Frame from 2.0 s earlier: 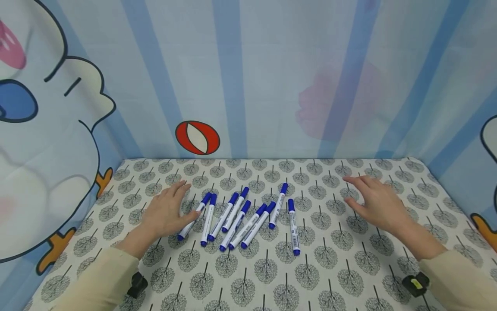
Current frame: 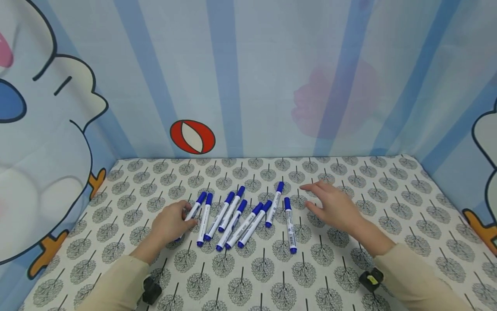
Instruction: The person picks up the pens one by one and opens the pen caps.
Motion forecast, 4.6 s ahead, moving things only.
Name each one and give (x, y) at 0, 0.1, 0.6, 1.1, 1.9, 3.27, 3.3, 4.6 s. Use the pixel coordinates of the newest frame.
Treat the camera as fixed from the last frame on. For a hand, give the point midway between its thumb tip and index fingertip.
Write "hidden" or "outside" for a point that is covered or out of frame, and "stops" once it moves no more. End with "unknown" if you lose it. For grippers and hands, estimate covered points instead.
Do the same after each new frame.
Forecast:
white marker pen with blue end: (190, 215) (190, 214) (191, 207) (211, 208) (236, 214) (253, 213) (253, 213) (240, 204)
blue pen cap: (202, 197) (202, 197) (205, 192) (231, 198) (262, 207) (281, 211) (281, 211) (303, 202)
left hand: (198, 210) (198, 210) (197, 205) (217, 207) (242, 211) (257, 210) (258, 210) (242, 202)
right hand: (298, 192) (297, 192) (291, 193) (287, 194) (276, 199) (272, 209) (272, 209) (294, 200)

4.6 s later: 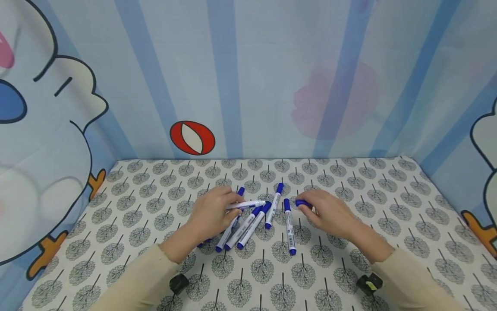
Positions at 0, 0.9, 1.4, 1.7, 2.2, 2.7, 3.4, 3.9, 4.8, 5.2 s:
white marker pen with blue end: (239, 205) (211, 206) (180, 203) (166, 201) (147, 201) (126, 208) (109, 216) (109, 217) (105, 227) (105, 227)
blue pen cap: (302, 203) (305, 199) (303, 196) (308, 195) (311, 195) (313, 196) stops
left hand: (242, 203) (217, 202) (189, 201) (174, 201) (154, 202) (134, 211) (116, 222) (116, 223) (118, 216) (131, 207)
right hand: (293, 201) (298, 197) (297, 195) (301, 194) (304, 193) (306, 195) stops

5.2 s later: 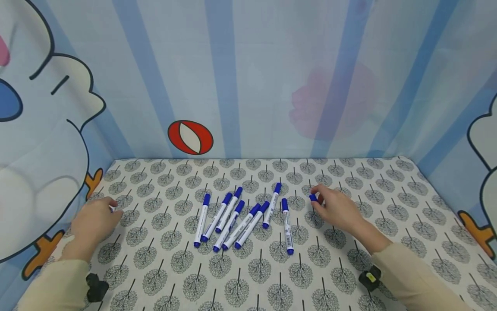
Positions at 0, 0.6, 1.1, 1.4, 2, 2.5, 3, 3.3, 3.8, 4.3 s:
left hand: (128, 207) (156, 203) (176, 203) (185, 205) (194, 207) (198, 207) (205, 206) (207, 206) stops
right hand: (306, 196) (310, 195) (312, 193) (313, 192) (313, 191) (316, 188) (316, 187) (311, 187) (301, 190) (294, 196)

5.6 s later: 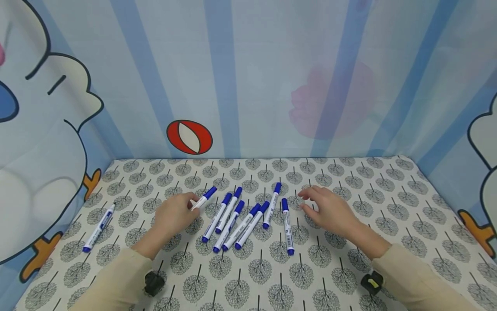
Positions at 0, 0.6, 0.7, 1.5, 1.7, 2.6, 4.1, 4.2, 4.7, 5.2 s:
white marker pen with blue end: (196, 206) (208, 204) (210, 204) (235, 212) (237, 213) (249, 217) (235, 211) (234, 211) (227, 210) (211, 210)
blue pen cap: (210, 192) (226, 196) (229, 197) (256, 208) (260, 210) (275, 214) (298, 203) stops
left hand: (202, 202) (213, 201) (215, 201) (239, 207) (243, 209) (256, 211) (237, 208) (235, 208) (227, 208) (214, 208)
right hand: (296, 197) (292, 198) (290, 198) (276, 202) (273, 203) (266, 212) (288, 201) stops

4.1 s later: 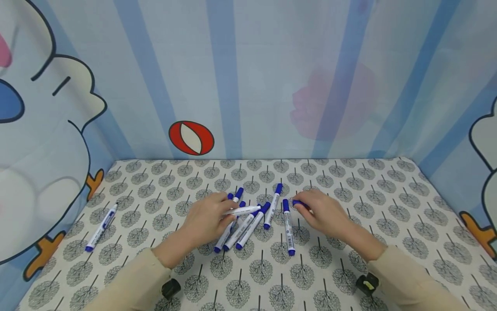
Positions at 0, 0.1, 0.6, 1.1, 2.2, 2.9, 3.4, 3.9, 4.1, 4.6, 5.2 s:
white marker pen with blue end: (236, 212) (235, 212) (228, 211) (213, 210) (175, 210) (150, 210) (132, 214) (122, 218) (120, 220) stops
left hand: (238, 209) (237, 208) (229, 209) (216, 208) (179, 208) (155, 211) (138, 217) (125, 223) (123, 225) stops

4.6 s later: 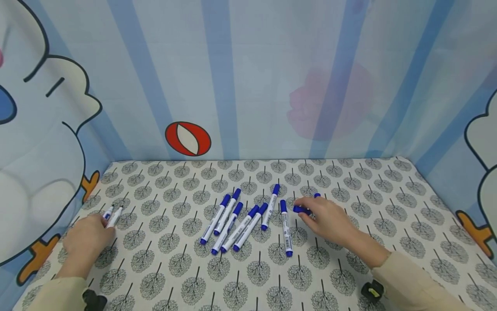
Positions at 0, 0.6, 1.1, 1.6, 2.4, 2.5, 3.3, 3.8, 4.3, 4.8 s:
blue pen cap: (301, 209) (300, 209) (301, 209) (303, 206) (312, 196) (314, 195) (325, 192) (327, 194) (325, 197) (325, 198)
left hand: (117, 227) (115, 227) (115, 225) (121, 218) (150, 207) (153, 206) (183, 206) (200, 210) (211, 211) (215, 211)
right hand: (293, 205) (292, 205) (292, 206) (295, 202) (303, 195) (304, 193) (318, 189) stops

